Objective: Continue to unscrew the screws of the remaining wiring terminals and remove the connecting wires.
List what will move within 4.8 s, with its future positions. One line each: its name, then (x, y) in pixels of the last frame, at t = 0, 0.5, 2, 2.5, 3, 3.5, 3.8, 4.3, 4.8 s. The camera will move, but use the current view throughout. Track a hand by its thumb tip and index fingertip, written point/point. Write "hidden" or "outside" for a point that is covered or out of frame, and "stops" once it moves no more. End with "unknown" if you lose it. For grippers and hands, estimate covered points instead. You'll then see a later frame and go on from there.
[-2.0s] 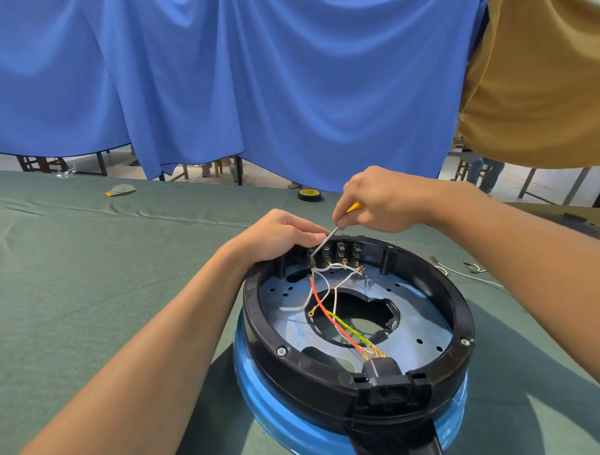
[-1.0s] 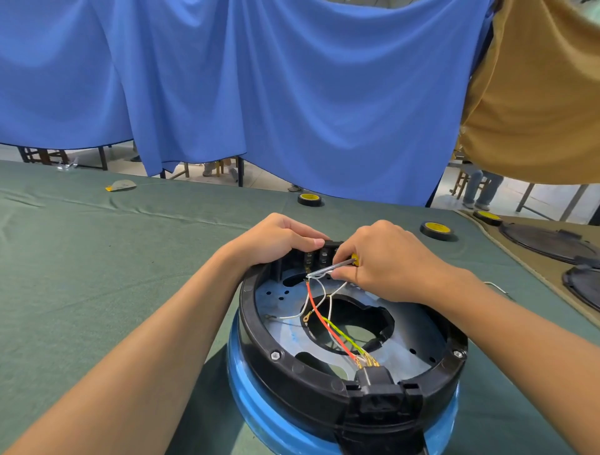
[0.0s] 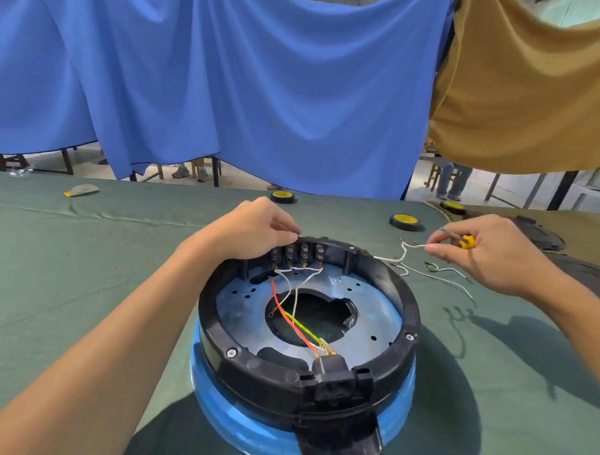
yellow-handled screwdriver: (459, 238) (461, 284) (362, 237) (352, 244) (342, 248) (342, 250) (339, 251) (326, 231) (336, 242)
black and blue electric cooker base: (306, 342) (294, 344) (296, 340) (302, 338) (304, 340) stops
bent white wire with terminals: (401, 256) (428, 304) (419, 295) stops
left hand: (295, 234)/(304, 232) (296, 241)/(308, 237) (278, 237)/(291, 237) (297, 234)/(308, 234) (294, 235)/(308, 236) stops
right hand: (425, 247)/(427, 251) (438, 292)/(432, 283) (359, 233)/(364, 239) (345, 241)/(346, 252) (341, 239)/(335, 242) (339, 242)/(344, 253) (340, 242)/(344, 256) (330, 222)/(321, 229) (335, 234)/(327, 239)

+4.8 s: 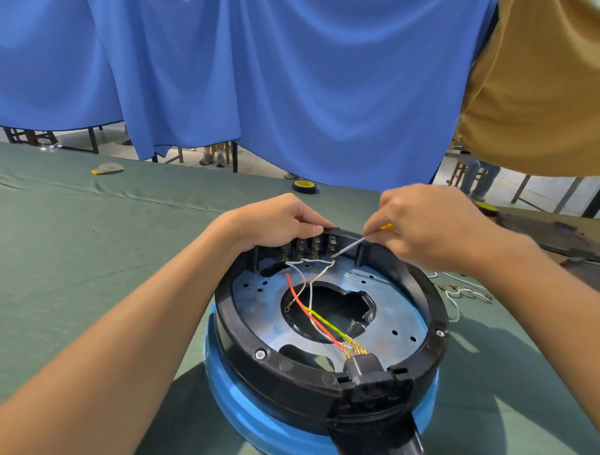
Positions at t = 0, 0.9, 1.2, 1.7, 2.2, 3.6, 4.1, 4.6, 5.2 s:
yellow-handled screwdriver: (366, 237) (363, 244) (363, 247) (367, 248) (358, 230) (370, 247) (355, 243) (350, 242) (345, 234)
right hand: (366, 229)/(356, 234) (370, 235)/(377, 242) (372, 238)/(373, 241) (388, 254)/(393, 263) (367, 215)/(365, 228) (382, 245)/(378, 252) (358, 232)/(353, 237) (366, 234)/(354, 239) (355, 223)/(341, 228)

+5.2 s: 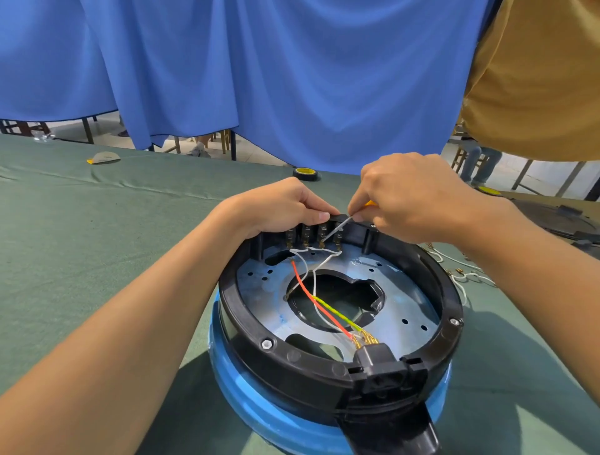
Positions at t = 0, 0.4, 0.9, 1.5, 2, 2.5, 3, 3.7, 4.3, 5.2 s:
yellow-handled screwdriver: (350, 219) (352, 226) (349, 216) (350, 217) (343, 209) (349, 217) (348, 220) (355, 227) (346, 231) (333, 222)
left hand: (326, 214)/(341, 213) (327, 212)/(343, 214) (328, 213)/(342, 213) (327, 214)/(342, 213) (327, 216)/(342, 214) (328, 216)/(343, 214) (327, 216)/(345, 215) (319, 218)/(333, 212) (304, 217)/(316, 217) (304, 218)/(316, 217)
right hand: (360, 207)/(345, 213) (358, 214)/(351, 220) (357, 206)/(343, 213) (352, 206)/(350, 218) (342, 205)/(337, 212) (352, 208)/(342, 216) (350, 216)/(337, 222) (355, 217)/(344, 220) (347, 220)/(338, 220) (348, 208)/(347, 215)

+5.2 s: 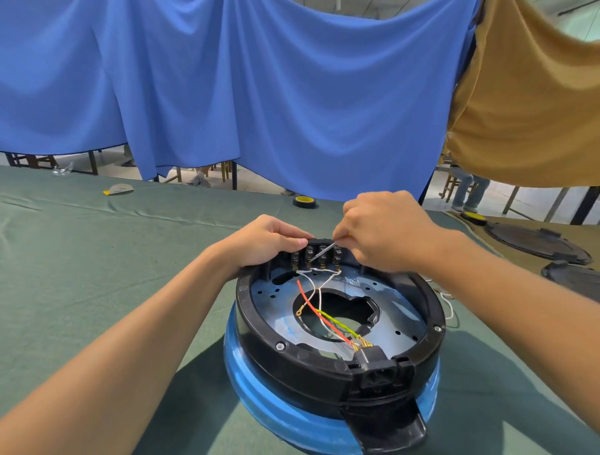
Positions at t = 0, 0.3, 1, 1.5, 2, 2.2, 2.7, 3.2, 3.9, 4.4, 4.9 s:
right hand: (345, 232)/(344, 238) (333, 230)/(325, 236) (335, 236)/(338, 246) (338, 225)/(335, 228) (339, 242)/(343, 250) (345, 238)/(348, 247) (336, 235)/(324, 240) (353, 250)/(347, 256) (347, 241)/(340, 248) (371, 247)/(368, 259) (340, 213)/(349, 229)

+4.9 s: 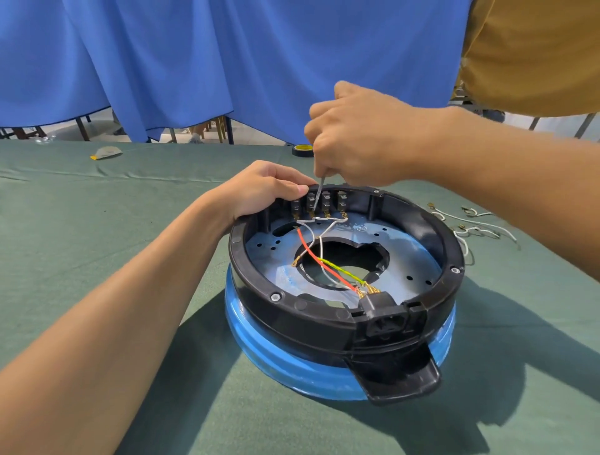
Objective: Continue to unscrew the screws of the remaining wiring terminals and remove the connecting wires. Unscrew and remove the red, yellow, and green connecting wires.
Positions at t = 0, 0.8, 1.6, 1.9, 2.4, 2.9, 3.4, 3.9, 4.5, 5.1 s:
yellow-handled screwdriver: (322, 183) (339, 189) (334, 179) (332, 186) (337, 187) (334, 190) (364, 196) (378, 184) (380, 189) (382, 184)
black and blue electric cooker base: (343, 283) (347, 285) (344, 284) (344, 285) (344, 285) (345, 287) (345, 286) (320, 257) (318, 225) (309, 221)
left hand: (305, 190)/(319, 188) (306, 189)/(319, 186) (307, 190)/(321, 186) (305, 191)/(320, 190) (306, 190)/(321, 187) (307, 191)/(321, 187) (306, 190)/(320, 187) (272, 179)/(287, 179) (252, 175)/(251, 166) (317, 190)/(320, 201)
right hand: (341, 149)/(353, 165) (353, 170)/(357, 179) (337, 175)/(332, 184) (343, 170)/(338, 179) (342, 181)/(325, 190) (337, 181)/(322, 192) (359, 194)/(353, 199) (375, 183)/(376, 176) (369, 197)/(379, 182) (362, 190)/(380, 202)

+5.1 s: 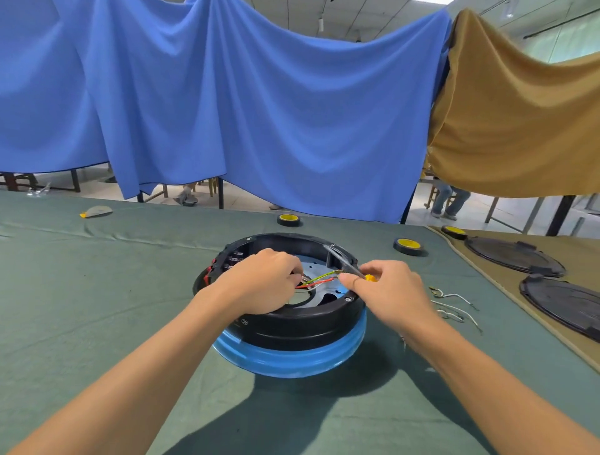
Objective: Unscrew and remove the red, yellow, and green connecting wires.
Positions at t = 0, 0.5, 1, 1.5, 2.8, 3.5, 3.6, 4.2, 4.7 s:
yellow-handled screwdriver: (354, 268) (355, 254) (349, 263) (368, 287) (356, 283) (348, 282) stops
black and blue electric cooker base: (286, 302) (275, 324) (277, 325) (282, 325) (283, 333) stops
left hand: (296, 269)/(298, 278) (318, 292)/(296, 293) (322, 290)/(310, 267) (316, 242)/(328, 238) (334, 250)/(311, 260) (333, 249)/(317, 259) stops
right hand: (337, 272)/(352, 284) (334, 271)/(328, 267) (357, 268)/(353, 264) (367, 289)/(362, 287) (356, 282)/(355, 292) (355, 296)/(353, 298) (352, 286)/(351, 292) (358, 281)/(356, 289) (358, 283)/(358, 291)

